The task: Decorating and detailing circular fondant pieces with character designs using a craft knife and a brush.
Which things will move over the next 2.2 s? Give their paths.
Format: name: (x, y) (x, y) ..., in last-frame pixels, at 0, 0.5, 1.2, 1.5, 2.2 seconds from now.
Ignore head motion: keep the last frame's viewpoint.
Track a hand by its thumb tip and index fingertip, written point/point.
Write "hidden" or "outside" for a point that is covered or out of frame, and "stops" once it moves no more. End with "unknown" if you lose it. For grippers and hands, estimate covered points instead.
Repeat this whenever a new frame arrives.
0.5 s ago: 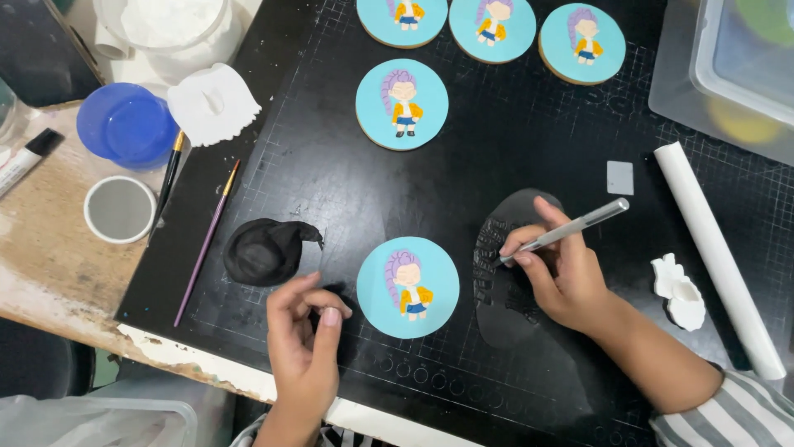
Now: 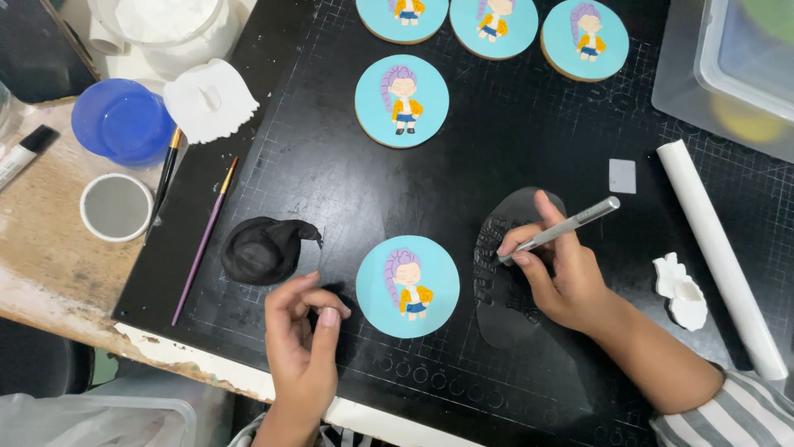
right hand: (521, 252)/(544, 196) (520, 252)/(541, 195) (520, 248)/(542, 191) (520, 246)/(542, 189) (519, 254)/(538, 230)

